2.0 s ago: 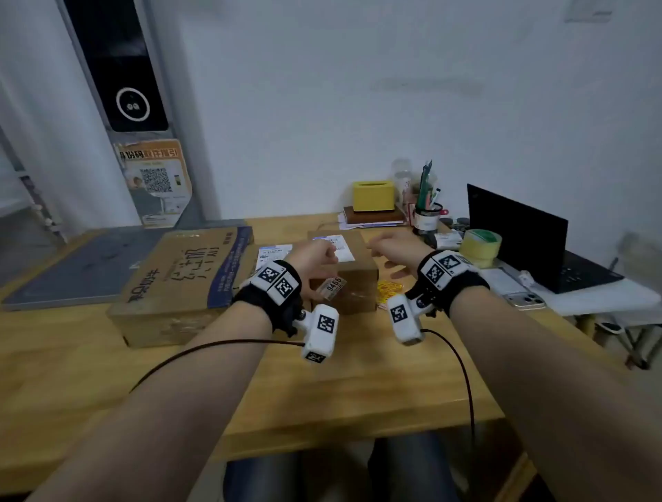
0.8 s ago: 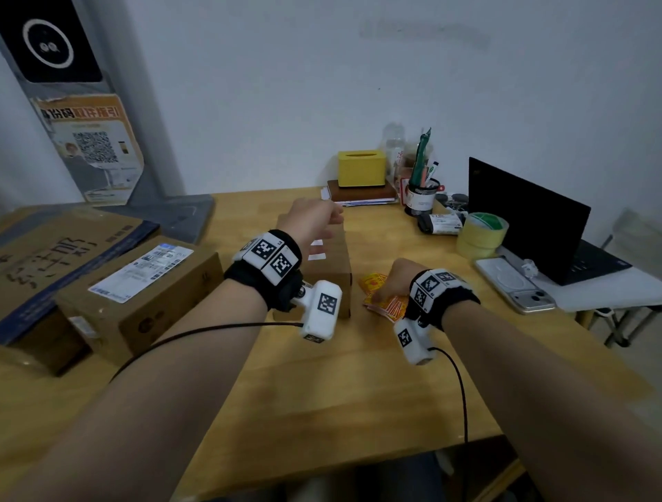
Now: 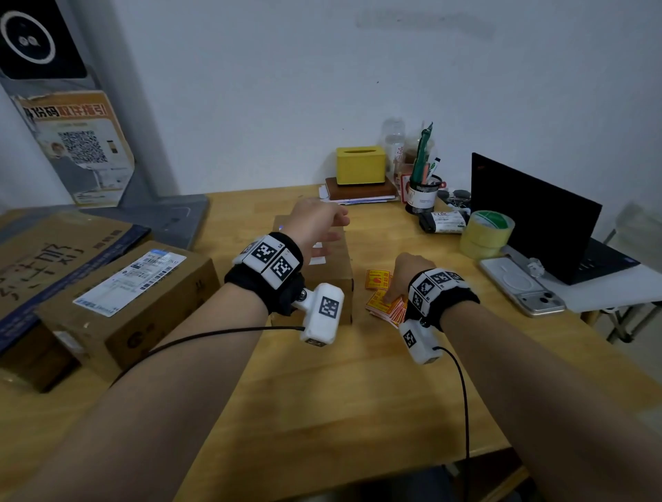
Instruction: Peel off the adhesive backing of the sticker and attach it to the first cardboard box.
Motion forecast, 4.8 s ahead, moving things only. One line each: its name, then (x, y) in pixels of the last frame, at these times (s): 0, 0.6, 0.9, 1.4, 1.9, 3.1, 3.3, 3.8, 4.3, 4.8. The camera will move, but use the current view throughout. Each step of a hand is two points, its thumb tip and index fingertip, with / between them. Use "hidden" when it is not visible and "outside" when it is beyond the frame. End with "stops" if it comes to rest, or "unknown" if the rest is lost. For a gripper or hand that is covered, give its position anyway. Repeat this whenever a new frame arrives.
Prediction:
yellow and red sticker: hidden (374, 277) (374, 272) (350, 213) (316, 207) (316, 208) (315, 208) (316, 206) (310, 209) (302, 213)
left hand: (345, 213)/(349, 210) (344, 212)/(349, 210) (339, 214)/(346, 212) (327, 207)/(329, 207) (300, 202)/(306, 211) (292, 212)/(302, 221) stops
right hand: (383, 301)/(401, 286) (374, 290)/(390, 277) (379, 278)/(390, 271) (349, 215)/(360, 209) (319, 200)/(313, 193) (321, 200)/(313, 190) (320, 201)/(312, 192) (322, 198)/(314, 189) (315, 205)/(312, 198) (300, 206)/(301, 209)

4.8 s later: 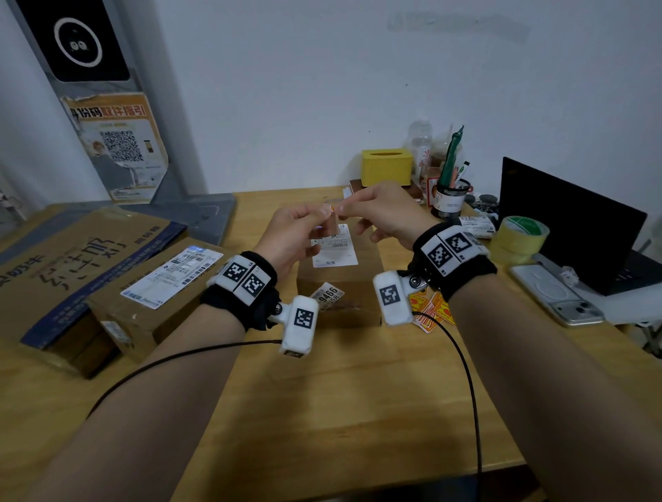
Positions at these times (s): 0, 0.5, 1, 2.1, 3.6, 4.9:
yellow and red sticker: (338, 214) (337, 215) (329, 207) (344, 208) (342, 198) (340, 247)
white sticker backing paper: hidden hidden (346, 197) (400, 189) hidden (390, 293)
left hand: (329, 210)/(337, 218) (330, 212)/(336, 219) (323, 213)/(328, 217) (341, 215)/(342, 221) (338, 199)/(332, 208) (317, 248)/(319, 244)
right hand: (337, 207)/(337, 211) (334, 204)/(338, 212) (341, 198)/(344, 207) (418, 182)/(414, 190) (341, 209)/(344, 212) (344, 242)/(354, 250)

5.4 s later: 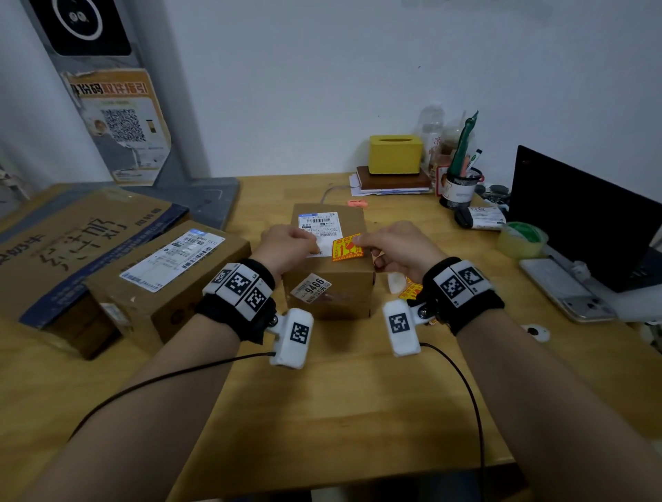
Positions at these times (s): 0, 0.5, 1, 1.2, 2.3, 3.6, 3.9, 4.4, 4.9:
yellow and red sticker: (346, 247) (348, 249) (349, 251) (349, 251) (349, 248) (349, 251) (348, 251) (387, 205) (387, 205)
left hand: (320, 248)/(321, 241) (313, 253)/(340, 241) (314, 251)/(340, 246) (315, 252)/(339, 247) (326, 254)/(298, 232) (327, 254)/(299, 241) stops
right hand: (351, 239)/(360, 245) (353, 245)/(361, 250) (353, 248)/(361, 251) (352, 247)/(364, 251) (330, 257)/(371, 227) (340, 260)/(362, 241) (345, 258)/(365, 243) (347, 239)/(365, 242) (352, 267)/(363, 246)

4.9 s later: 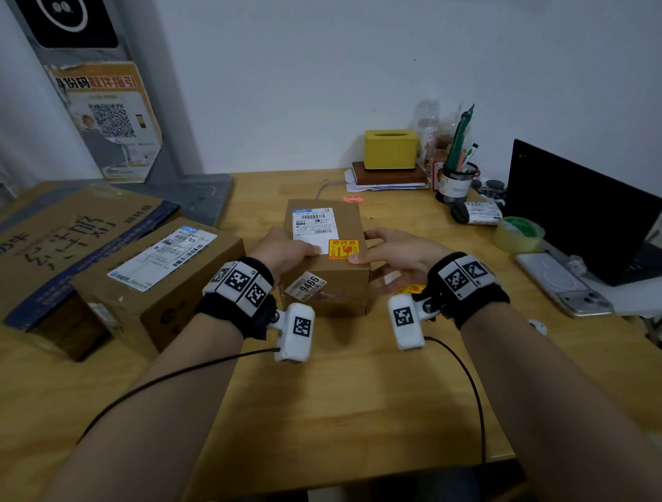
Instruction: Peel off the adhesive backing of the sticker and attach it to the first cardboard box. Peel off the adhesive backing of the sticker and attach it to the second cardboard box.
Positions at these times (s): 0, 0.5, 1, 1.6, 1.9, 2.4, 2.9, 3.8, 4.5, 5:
small cardboard box labeled 9466: (326, 257) (328, 220) (367, 206) stops
cardboard box labeled 3510: (158, 284) (158, 284) (158, 284) (158, 284) (174, 292) (196, 296) (278, 288) (282, 253) stops
yellow and red sticker: hidden hidden hidden hidden hidden hidden hidden hidden (411, 268) (411, 246)
left hand: (322, 249)/(295, 239) (300, 240)/(302, 221) (338, 229)/(344, 206) (257, 225)/(265, 213) (210, 241)/(192, 234) (217, 243)/(193, 244) (277, 229)/(270, 230) (384, 229)/(399, 227) (398, 228)/(417, 227) (399, 216)/(412, 209)
right hand: (348, 264)/(359, 242) (359, 235)/(350, 226) (391, 212)/(386, 202) (299, 237)/(305, 237) (269, 248)/(278, 249) (260, 273)/(266, 280) (294, 239)/(309, 256) (403, 276)/(404, 270) (414, 275)/(423, 255) (416, 240)/(417, 242)

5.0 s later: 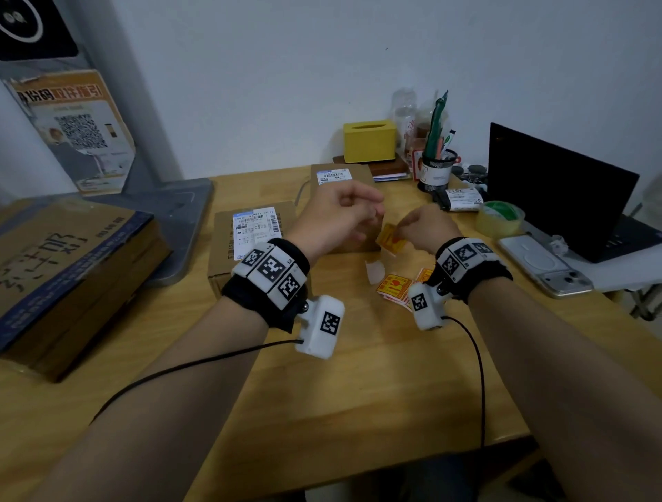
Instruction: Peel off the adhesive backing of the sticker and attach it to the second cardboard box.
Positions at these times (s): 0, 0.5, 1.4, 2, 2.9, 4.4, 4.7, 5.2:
yellow and red sticker: (391, 239) (307, 172) (276, 187) (276, 190) (266, 200) (264, 201) (265, 203) (268, 206)
left hand: (370, 211)/(382, 203) (290, 194)/(295, 206) (267, 209)/(274, 213) (268, 207)/(273, 213) (267, 211)/(272, 214) (257, 210)/(264, 219) (260, 210)/(267, 219) (262, 212)/(268, 220)
right hand: (395, 233)/(396, 234) (322, 167)/(320, 171) (290, 179)/(286, 183) (289, 185)/(287, 189) (271, 208)/(271, 210) (265, 212)/(266, 213) (268, 213)/(268, 215) (272, 212)/(273, 218)

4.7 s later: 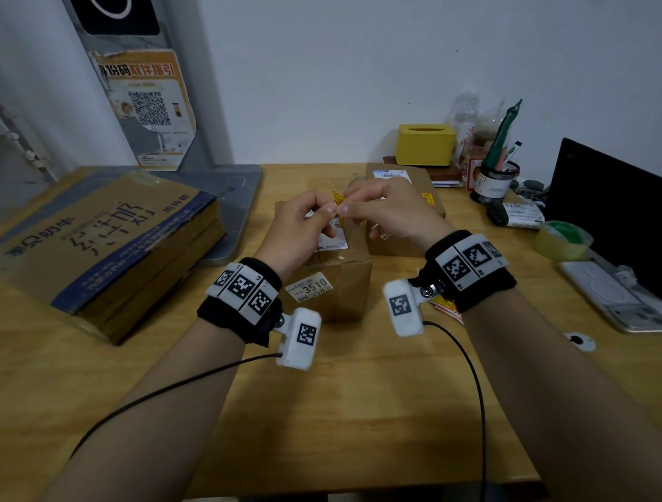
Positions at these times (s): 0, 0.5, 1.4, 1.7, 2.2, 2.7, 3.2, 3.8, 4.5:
yellow and red sticker: (337, 197) (339, 200) (342, 211) (341, 214) (350, 223) (348, 218) (348, 219) (339, 214) (346, 200)
right hand: (339, 207)/(340, 209) (342, 206)/(342, 213) (340, 206)/(343, 214) (349, 200)/(345, 209) (345, 203)/(345, 210) (346, 205)/(348, 216) (356, 192)/(356, 203) (337, 203)/(341, 211) (345, 199)/(343, 204)

